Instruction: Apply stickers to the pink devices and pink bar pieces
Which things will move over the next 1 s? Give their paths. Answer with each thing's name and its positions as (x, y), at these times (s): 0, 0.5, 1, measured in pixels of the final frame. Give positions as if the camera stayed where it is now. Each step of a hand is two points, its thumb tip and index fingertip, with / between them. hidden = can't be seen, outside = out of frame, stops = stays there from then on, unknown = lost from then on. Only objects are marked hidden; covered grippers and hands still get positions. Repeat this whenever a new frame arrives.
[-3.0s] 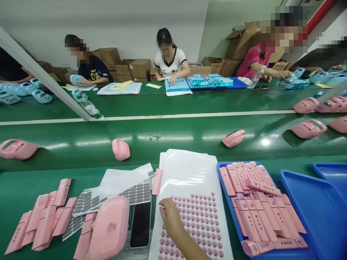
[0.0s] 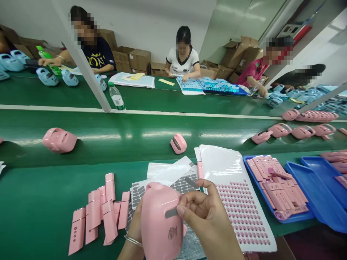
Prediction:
right hand: (180, 204)/(194, 185) (179, 201)/(195, 186) (177, 209)/(179, 209)

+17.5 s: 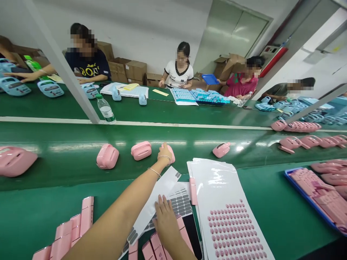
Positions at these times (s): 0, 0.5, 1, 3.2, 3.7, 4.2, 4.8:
pink device: (169, 154) (103, 230) outside hidden hidden hidden outside
white sticker backing strip: (153, 202) (148, 206) (140, 217) (161, 215) stops
gray oblong sticker: hidden hidden hidden outside outside outside (137, 244)
left hand: (174, 149)/(170, 145) (89, 237)/(92, 215) outside unknown
right hand: (154, 217)/(153, 202) (140, 230)/(132, 222) (133, 228)/(128, 231) outside outside outside outside

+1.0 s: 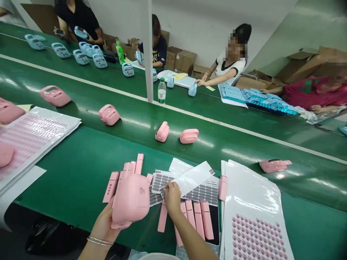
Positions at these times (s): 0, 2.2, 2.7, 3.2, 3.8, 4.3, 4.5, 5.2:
pink device: (131, 200) hidden hidden hidden (190, 216) (211, 220) (185, 192) (183, 133)
pink device: (162, 131) (162, 131) (162, 131) (162, 131) (162, 131) (162, 131) (162, 131) (192, 140)
white sticker backing strip: (189, 180) (216, 183) (216, 183) (216, 183) (216, 183) (216, 183) (216, 183) (193, 181)
gray oblong sticker: hidden (219, 238) (219, 239) (200, 213) (186, 195) (195, 195) (186, 175) hidden
gray oblong sticker: hidden (250, 223) (248, 222) (210, 253) (208, 247) (201, 237) (184, 202) hidden
right hand: (168, 189)/(164, 189) (235, 231)/(249, 226) (231, 229)/(247, 224) (217, 249)/(215, 257) (215, 240)/(211, 245) (214, 226)/(214, 213) (211, 209)/(205, 206) unknown

